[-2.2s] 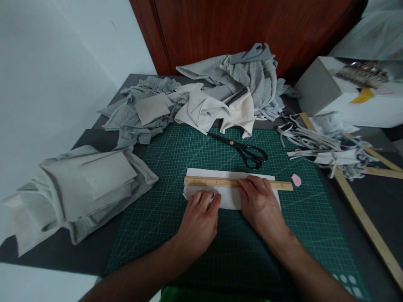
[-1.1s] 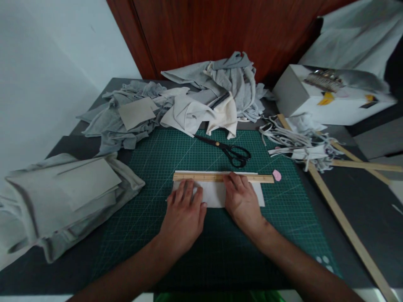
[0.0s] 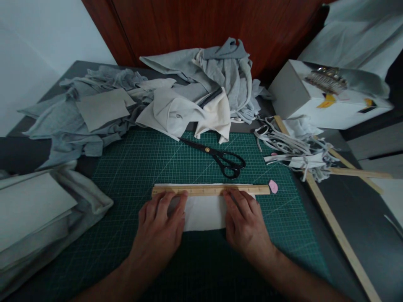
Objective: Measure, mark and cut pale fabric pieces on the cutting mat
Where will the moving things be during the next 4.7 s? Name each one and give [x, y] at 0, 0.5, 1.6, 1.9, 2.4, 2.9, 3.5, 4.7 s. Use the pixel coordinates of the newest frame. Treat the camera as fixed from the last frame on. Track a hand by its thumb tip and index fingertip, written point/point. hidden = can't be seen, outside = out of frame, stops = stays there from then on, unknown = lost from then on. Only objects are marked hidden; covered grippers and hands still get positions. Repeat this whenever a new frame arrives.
short wooden ruler: [213, 190] [215, 193] [216, 193] [216, 193] [214, 192] [213, 190] [215, 190] [217, 197]
left hand: [178, 213]/[185, 196] [178, 215]/[186, 196] [178, 217]/[186, 197] [179, 217]/[185, 197] [178, 215]/[185, 196] [178, 213]/[186, 196] [192, 215]/[191, 196] [200, 223]/[199, 197]
right hand: [229, 213]/[222, 193] [230, 214]/[222, 195] [231, 214]/[223, 198] [231, 213]/[224, 199] [232, 213]/[224, 196] [230, 213]/[224, 194] [232, 209]/[225, 193] [272, 184]/[270, 181]

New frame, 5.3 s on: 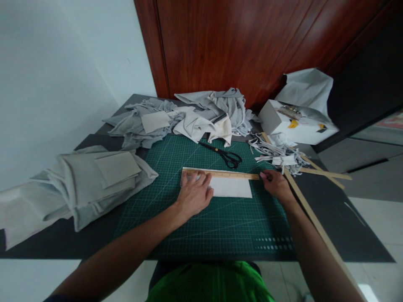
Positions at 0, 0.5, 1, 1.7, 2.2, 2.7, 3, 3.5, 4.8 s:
pink tailor's chalk: [262, 175] [264, 175] [263, 169] [262, 160] [261, 161] [260, 161] [261, 161] [252, 165] [262, 164]

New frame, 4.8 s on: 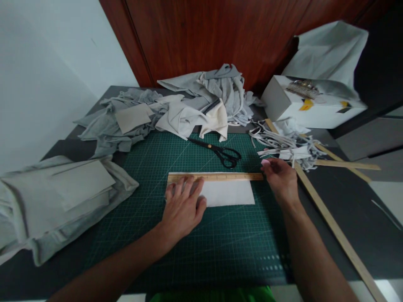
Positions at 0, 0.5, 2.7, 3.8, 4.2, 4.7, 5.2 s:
pink tailor's chalk: [265, 163] [260, 164] [262, 166] [175, 171] [169, 173] [173, 173] [177, 173]
left hand: [201, 197]/[202, 180] [200, 197]/[202, 179] [203, 201]/[202, 181] [205, 206]/[198, 182] stops
right hand: [260, 159]/[262, 163] [257, 161]/[259, 164] [254, 167]/[258, 168] [174, 170]/[172, 168] [168, 173]/[169, 173] [171, 174]/[171, 177] [175, 174]/[177, 177]

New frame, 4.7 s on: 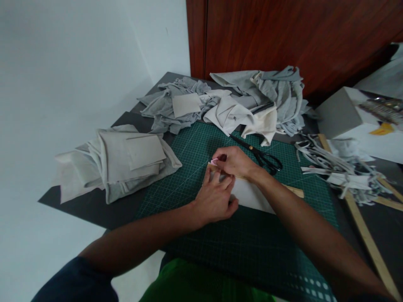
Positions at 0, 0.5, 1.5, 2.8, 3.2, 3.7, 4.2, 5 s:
pink tailor's chalk: [214, 161] [219, 162] [240, 167] [248, 170] [258, 171] [263, 172] [277, 176] [285, 180]
left hand: [237, 200]/[234, 177] [237, 200]/[234, 178] [238, 198]/[235, 177] [249, 195]/[245, 179] [256, 198]/[250, 179] [261, 198]/[257, 179] [267, 201]/[264, 182] [273, 203]/[272, 184]
right hand: [212, 162]/[212, 164] [217, 163]/[218, 165] [237, 167]/[237, 170] [249, 170]/[247, 173] [259, 172]/[257, 174] [264, 171]/[260, 173] [277, 176]/[273, 177] [288, 179]/[283, 181]

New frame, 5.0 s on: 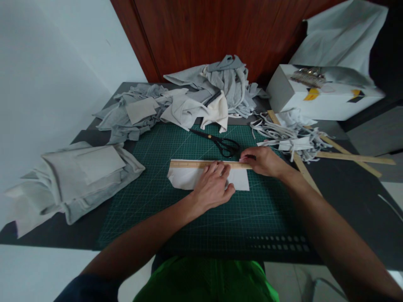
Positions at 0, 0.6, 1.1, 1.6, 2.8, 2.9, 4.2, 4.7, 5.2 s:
pink tailor's chalk: [242, 160] [252, 151] stops
left hand: [232, 184]/[231, 167] [231, 184]/[230, 167] [230, 184]/[229, 170] [220, 182]/[225, 173] [179, 187]/[179, 191] [179, 187]/[179, 191] [180, 190]/[181, 188] stops
right hand: [244, 159]/[241, 162] [251, 151]/[252, 150] [244, 161]/[239, 161] [231, 171]/[224, 171] [230, 167]/[226, 167] [230, 167]/[225, 167] [235, 166]/[230, 167] [229, 173]/[226, 168] [229, 173]/[225, 169]

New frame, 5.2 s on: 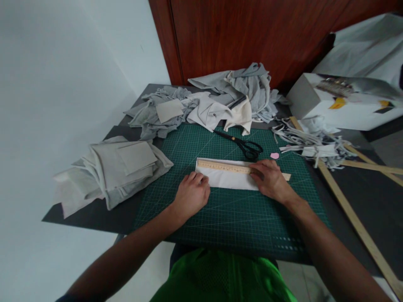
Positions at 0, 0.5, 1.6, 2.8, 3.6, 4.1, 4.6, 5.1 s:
short wooden ruler: [242, 169] [241, 176] [242, 177] [240, 189] [240, 187] [239, 188] stops
left hand: [207, 185]/[208, 183] [208, 186]/[208, 182] [217, 163]/[224, 168] stops
right hand: [253, 172]/[248, 169] [251, 180]/[248, 177] [250, 179]/[244, 174] [252, 194]/[242, 187] [244, 202]/[241, 184] [242, 204]/[240, 184] [240, 205]/[239, 184] [241, 206]/[239, 187]

